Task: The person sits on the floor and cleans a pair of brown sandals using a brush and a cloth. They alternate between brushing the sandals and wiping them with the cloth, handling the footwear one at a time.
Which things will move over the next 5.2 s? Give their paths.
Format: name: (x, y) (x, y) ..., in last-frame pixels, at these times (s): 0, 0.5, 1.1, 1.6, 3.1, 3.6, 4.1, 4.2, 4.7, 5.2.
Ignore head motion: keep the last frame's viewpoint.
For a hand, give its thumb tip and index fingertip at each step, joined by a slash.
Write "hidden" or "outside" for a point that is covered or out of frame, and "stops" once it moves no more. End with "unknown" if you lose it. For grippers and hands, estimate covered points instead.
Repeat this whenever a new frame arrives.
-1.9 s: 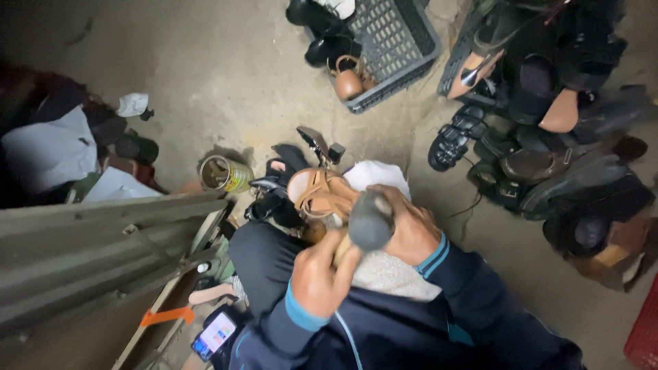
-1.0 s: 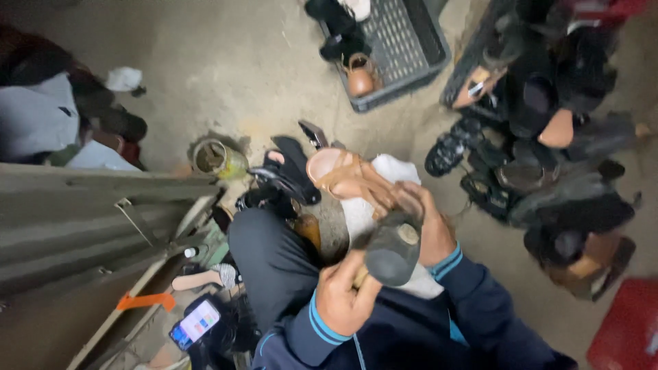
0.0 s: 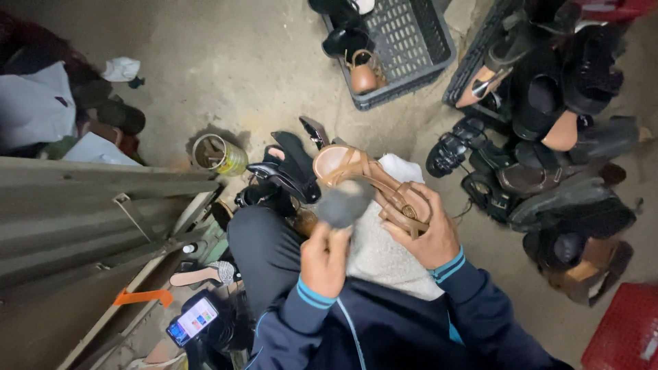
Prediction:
rubber mallet with wooden handle: (339, 211) (352, 209) (351, 210) (367, 228) (353, 191) (365, 204) (249, 255) (272, 271) (293, 289) hidden
brown strappy heeled sandal: (372, 183) (380, 184) (376, 181) (390, 189) (416, 215) (422, 218) (383, 184) (382, 184) (383, 181) (363, 178)
left hand: (340, 226)/(341, 243) (354, 220)/(345, 242) (350, 223)/(340, 239) (360, 242)/(352, 254) (353, 214)/(350, 202) (360, 221)/(345, 213) (252, 269)/(248, 270) (272, 281)/(272, 286) (295, 302)/(298, 303) (267, 270)/(265, 276)
right hand: (385, 227)/(414, 183) (390, 236)/(419, 186) (385, 220)/(397, 176) (402, 234)/(409, 204) (431, 261)/(433, 218) (443, 263)/(445, 216) (397, 236)/(410, 184) (393, 238)/(407, 183) (393, 230)/(403, 181) (369, 222)/(377, 179)

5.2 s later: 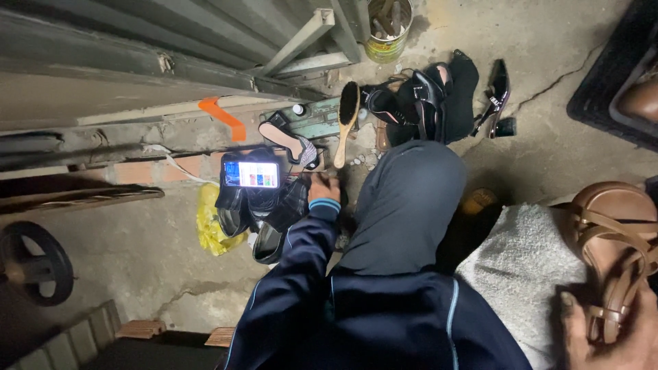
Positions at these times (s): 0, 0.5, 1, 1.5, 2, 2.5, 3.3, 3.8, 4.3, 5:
brown strappy heeled sandal: (615, 252) (618, 258) (614, 266) (613, 292) (614, 318) (608, 321) (601, 299) (609, 283) (627, 308) (653, 297)
wooden shoe brush: (347, 117) (348, 117) (364, 108) (565, 191) outside outside outside outside outside outside
left hand: (333, 177)/(326, 179) (341, 157)/(328, 159) (348, 150)/(349, 151) (448, 193)/(465, 164) (602, 310)/(646, 274) (577, 292)/(624, 269) (586, 322)/(610, 292) (596, 364)/(612, 331) (580, 310)/(602, 277) outside
right hand: (566, 293)/(637, 271) (568, 300)/(648, 284) (566, 311)/(646, 297) (570, 338)/(652, 327) (574, 354)/(637, 338) (581, 347)/(640, 335) (562, 327)/(655, 332) (559, 328)/outside (574, 338)/outside outside/(656, 331)

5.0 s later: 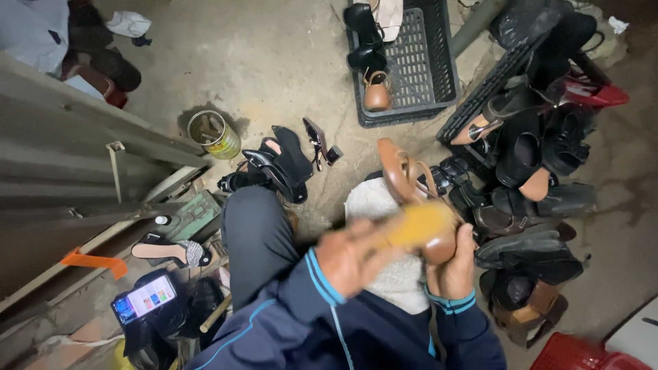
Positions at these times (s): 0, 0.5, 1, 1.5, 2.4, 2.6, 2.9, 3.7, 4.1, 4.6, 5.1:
brown strappy heeled sandal: (415, 193) (419, 214) (420, 211) (421, 212) (425, 213) (425, 213) (422, 215) (411, 214) (413, 213) (410, 233) (409, 234)
wooden shoe brush: (413, 228) (394, 204) (383, 199) (378, 187) (362, 176) (381, 202) (361, 186) (349, 183) (350, 189) (341, 218) (338, 214)
left hand: (398, 252)/(400, 223) (382, 229)/(388, 201) (366, 217)/(365, 183) (363, 211)/(362, 176) (363, 210)/(359, 184) (370, 230)/(370, 197) (357, 217)/(356, 184) (350, 213)/(347, 182) (344, 213)/(341, 182) (334, 237)/(332, 208) (336, 234)/(335, 203)
right hand: (472, 224)/(437, 213) (464, 226)/(440, 213) (459, 233)/(436, 214) (460, 231)/(433, 213) (463, 231)/(447, 218) (457, 233)/(443, 218) (455, 243)/(446, 224) (441, 244)/(439, 219) (442, 247)/(445, 212) (419, 271)/(435, 227) (442, 264)/(467, 220)

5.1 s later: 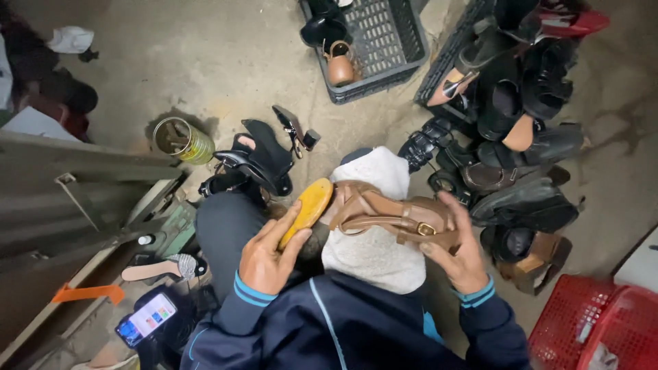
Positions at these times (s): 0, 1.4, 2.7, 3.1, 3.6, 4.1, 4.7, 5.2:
brown strappy heeled sandal: (389, 216) (390, 218) (394, 214) (396, 207) (405, 198) (398, 196) (389, 230) (385, 221)
wooden shoe brush: (307, 211) (324, 183) (378, 216) (331, 174) (335, 180) (329, 188) (357, 195) (359, 204)
left hand: (309, 232)/(302, 200) (325, 212)/(314, 178) (365, 240)/(360, 203) (335, 202)/(323, 169) (337, 204)/(327, 173) (332, 210)/(321, 179) (351, 221)/(343, 188) (347, 242)/(332, 196)
right hand: (425, 242)/(446, 191) (400, 254)/(427, 209) (404, 253)/(432, 209) (417, 249)/(441, 205) (485, 249)/(459, 190) (371, 176)/(376, 155) (371, 202)/(380, 171) (379, 202)/(388, 176)

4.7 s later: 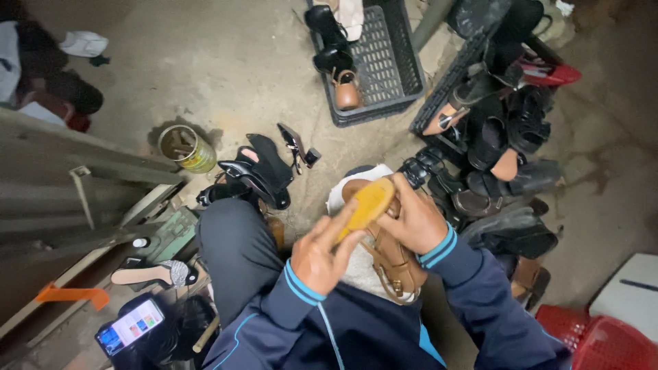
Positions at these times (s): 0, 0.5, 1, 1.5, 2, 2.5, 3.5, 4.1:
brown strappy heeled sandal: (389, 245) (391, 232) (417, 236) (428, 253) (428, 249) (426, 249) (411, 239) (410, 230)
wooden shoe brush: (365, 208) (374, 211) (408, 244) (372, 220) (368, 222) (382, 227) (351, 220) (355, 200)
left hand: (357, 231)/(352, 200) (360, 246)/(350, 202) (396, 275)/(391, 229) (365, 251)/(365, 220) (359, 246)/(354, 214) (370, 249)/(366, 214) (346, 245)/(339, 212) (346, 216)/(346, 195)
right hand: (373, 217)/(383, 190) (386, 214)/(395, 191) (437, 254)/(445, 219) (440, 282)/(452, 243) (441, 276)/(451, 241) (446, 273)/(452, 243) (438, 260)/(431, 236) (437, 257)/(420, 234)

